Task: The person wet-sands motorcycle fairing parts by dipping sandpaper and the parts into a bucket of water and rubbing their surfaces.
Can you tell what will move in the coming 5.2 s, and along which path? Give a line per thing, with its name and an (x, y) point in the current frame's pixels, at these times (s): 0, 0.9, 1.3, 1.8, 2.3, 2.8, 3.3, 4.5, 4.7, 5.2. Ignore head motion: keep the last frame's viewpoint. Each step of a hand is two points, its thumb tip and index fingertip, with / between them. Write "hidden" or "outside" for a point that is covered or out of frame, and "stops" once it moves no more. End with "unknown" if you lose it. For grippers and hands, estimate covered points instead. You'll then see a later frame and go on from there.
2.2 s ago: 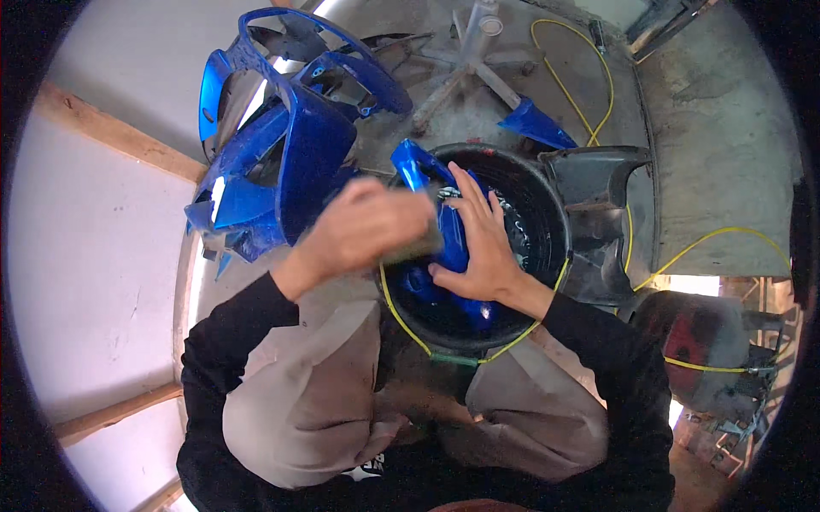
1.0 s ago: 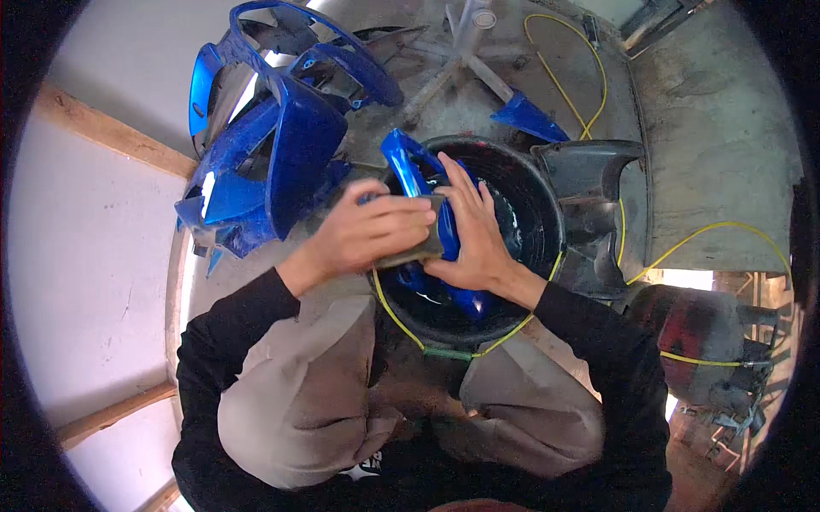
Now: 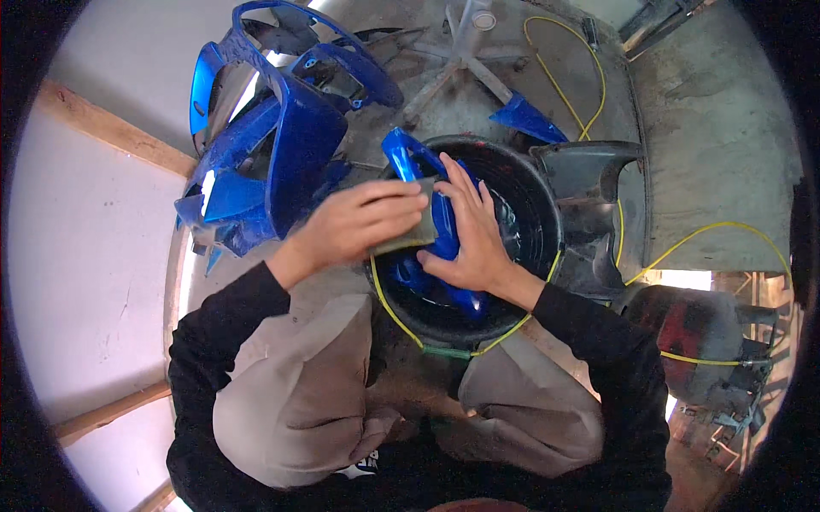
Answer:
gray-green sandpaper pad: (409, 218) (402, 193) (402, 187) (396, 176) (417, 228) (402, 193) (391, 165) (413, 190) (404, 170) (408, 165)
left hand: (390, 232)/(416, 212) (387, 197)/(405, 175) (391, 208)/(412, 176) (387, 184)/(403, 159) (397, 230)/(419, 206) (385, 220)/(405, 185) (382, 189)/(400, 155) (400, 202)/(404, 189) (398, 183)/(403, 170) (402, 187)/(412, 176)

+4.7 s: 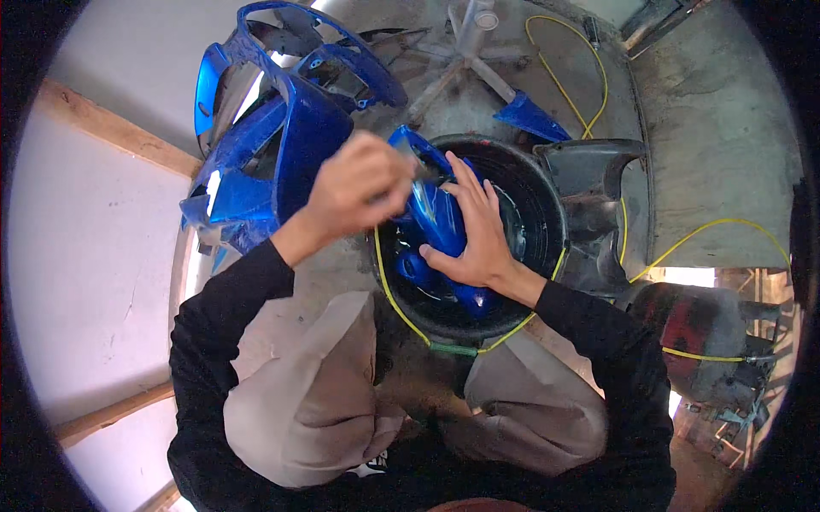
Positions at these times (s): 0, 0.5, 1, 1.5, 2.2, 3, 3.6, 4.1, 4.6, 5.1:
glossy blue pointed fairing panel: (439, 223) (440, 218) (455, 216) (453, 219) (449, 226) (449, 221) (462, 226) (471, 227) (452, 221) (435, 219)
gray-green sandpaper pad: (410, 169) (414, 165) (381, 133) (374, 138) (381, 146) (364, 118) (412, 106) (433, 102) (397, 103) (371, 116)
left hand: (405, 183)/(409, 169) (409, 186)/(419, 175) (396, 139)/(396, 128) (391, 144)/(385, 139) (398, 148)/(389, 151) (382, 113)/(394, 110) (421, 95)/(421, 89) (447, 94)/(450, 93) (407, 93)/(411, 93) (373, 121)/(373, 103)

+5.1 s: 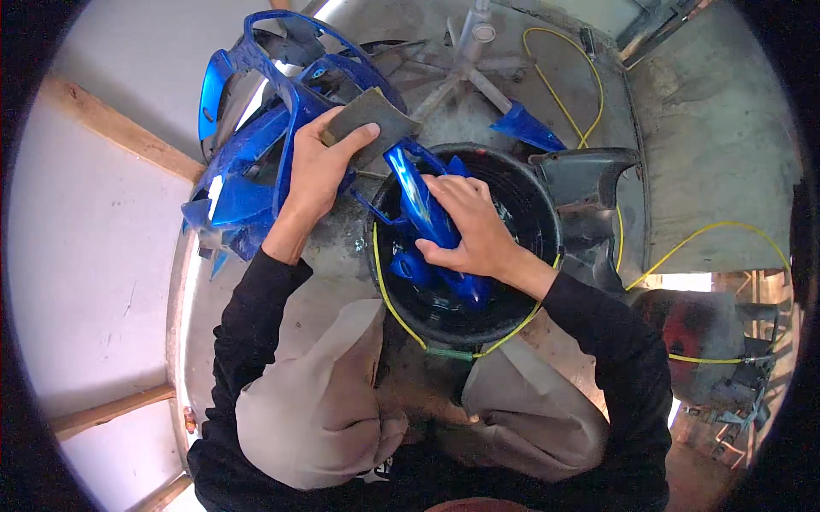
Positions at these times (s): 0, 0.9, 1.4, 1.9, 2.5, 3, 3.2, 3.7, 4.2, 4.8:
glossy blue pointed fairing panel: (433, 224) (445, 232) (446, 232) (436, 228) (438, 232) stops
gray-green sandpaper pad: (372, 123) (410, 220) (414, 215) (406, 176) (423, 194) (415, 176) (417, 178) (422, 191) (420, 185) (413, 175)
left hand: (374, 128)/(374, 111) (388, 242)/(419, 226) (394, 233)/(423, 221) (383, 212)/(410, 181) (396, 208)/(428, 186) (383, 189)/(414, 164) (401, 203)/(423, 171) (399, 201)/(429, 186) (388, 197)/(427, 180) (385, 196)/(415, 168)
right hand: (423, 246)/(425, 174) (424, 252)/(430, 181) (423, 254)/(433, 186) (424, 258)/(432, 187) (423, 251)/(431, 185) (429, 270)/(439, 203) stops

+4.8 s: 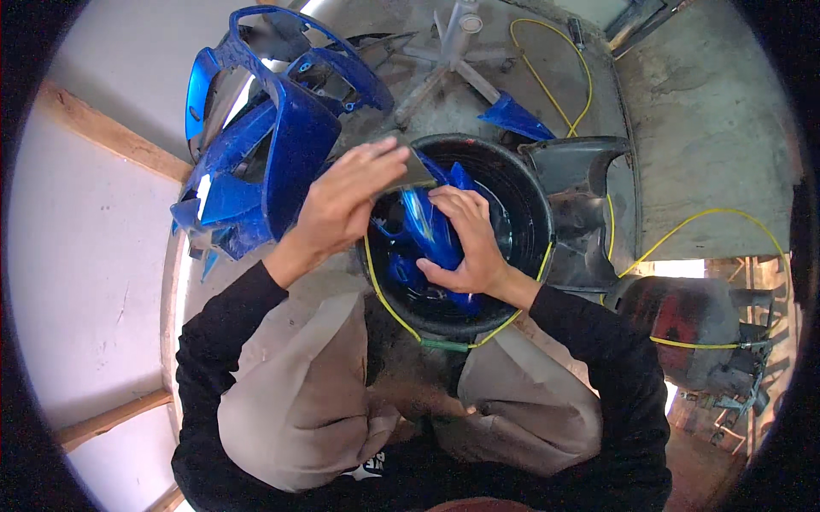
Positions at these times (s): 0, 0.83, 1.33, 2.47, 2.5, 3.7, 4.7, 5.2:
gray-green sandpaper pad: (402, 168) (400, 170) (404, 213) (414, 227) (417, 245) (412, 247) (411, 242) (412, 232)
left hand: (374, 190)/(404, 160) (387, 206)/(416, 183) (379, 227)/(401, 205) (396, 256)/(420, 235) (396, 255)/(422, 235) (386, 248)/(417, 230) (391, 260)/(422, 242) (389, 249)/(420, 226)

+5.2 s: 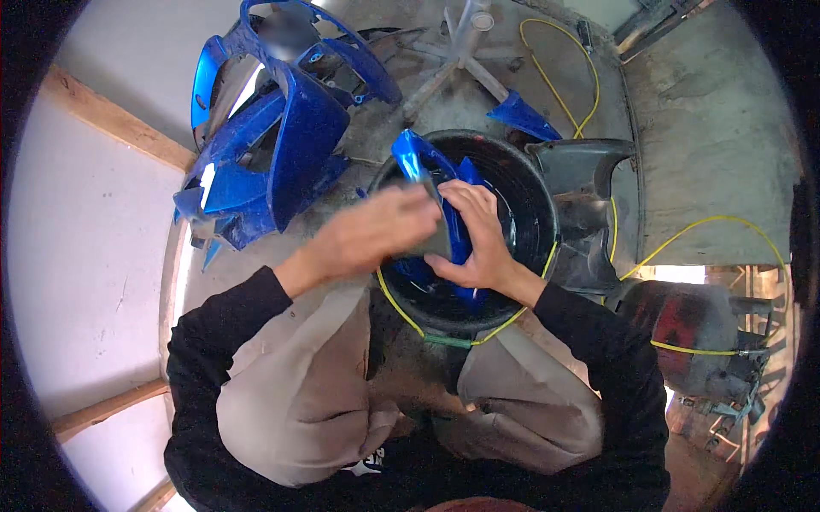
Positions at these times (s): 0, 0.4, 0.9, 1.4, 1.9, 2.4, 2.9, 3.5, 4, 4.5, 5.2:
glossy blue pointed fairing panel: (451, 224) (453, 224) (450, 206) (454, 226) (436, 216) (443, 182) (444, 195) (445, 211) (445, 206) (445, 200) (444, 211)
gray-green sandpaper pad: (419, 224) (420, 216) (433, 247) (426, 210) (410, 166) (441, 217) (419, 159) (439, 199) (413, 156) (444, 208) (408, 147)
left hand: (396, 241)/(428, 218) (396, 228)/(431, 209) (412, 267)/(446, 254) (406, 226)/(431, 202) (388, 190)/(417, 166) (416, 233)/(451, 215) (403, 181)/(429, 156) (414, 210)/(446, 187) (394, 171)/(420, 146) (421, 218)/(447, 202) (385, 177)/(414, 158)
right hand: (432, 254)/(440, 189) (431, 255)/(442, 187) (433, 259)/(443, 193) (428, 257)/(440, 189) (424, 247)/(436, 166) (447, 249)/(469, 166) unknown

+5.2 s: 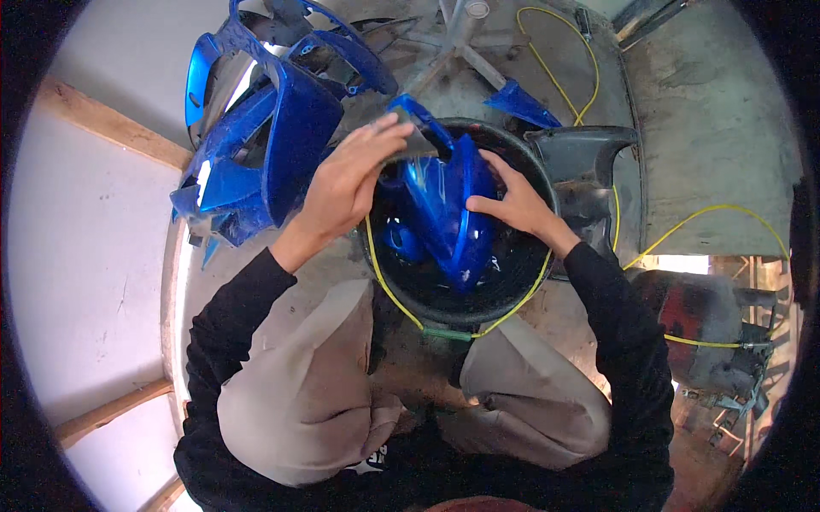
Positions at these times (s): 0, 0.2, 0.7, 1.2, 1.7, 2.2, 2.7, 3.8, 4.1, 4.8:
glossy blue pointed fairing panel: (442, 202) (458, 199) (461, 193) (461, 194) (455, 186) (452, 209) (452, 191) (453, 197) (434, 203) (424, 198)
gray-green sandpaper pad: (402, 138) (435, 210) (427, 176) (434, 199) (441, 226) (462, 135) (504, 142) (491, 129) (446, 176) (455, 196)
left hand: (380, 170)/(408, 149) (408, 229)/(438, 215) (413, 203)/(428, 192) (419, 213)/(440, 204) (418, 234)/(441, 230) (445, 136)/(447, 117) (432, 171)/(419, 129) (425, 168)/(410, 158) (421, 192)/(402, 174) (425, 206)/(404, 175)
right hand: (465, 206)/(477, 148) (468, 220)/(485, 158) (475, 210)/(492, 151) (477, 210)/(490, 160) (477, 209)/(494, 160) (477, 181)/(494, 127) (514, 158)/(500, 125) (499, 151)/(496, 126) (454, 189)/(445, 154) (444, 222)/(440, 178)

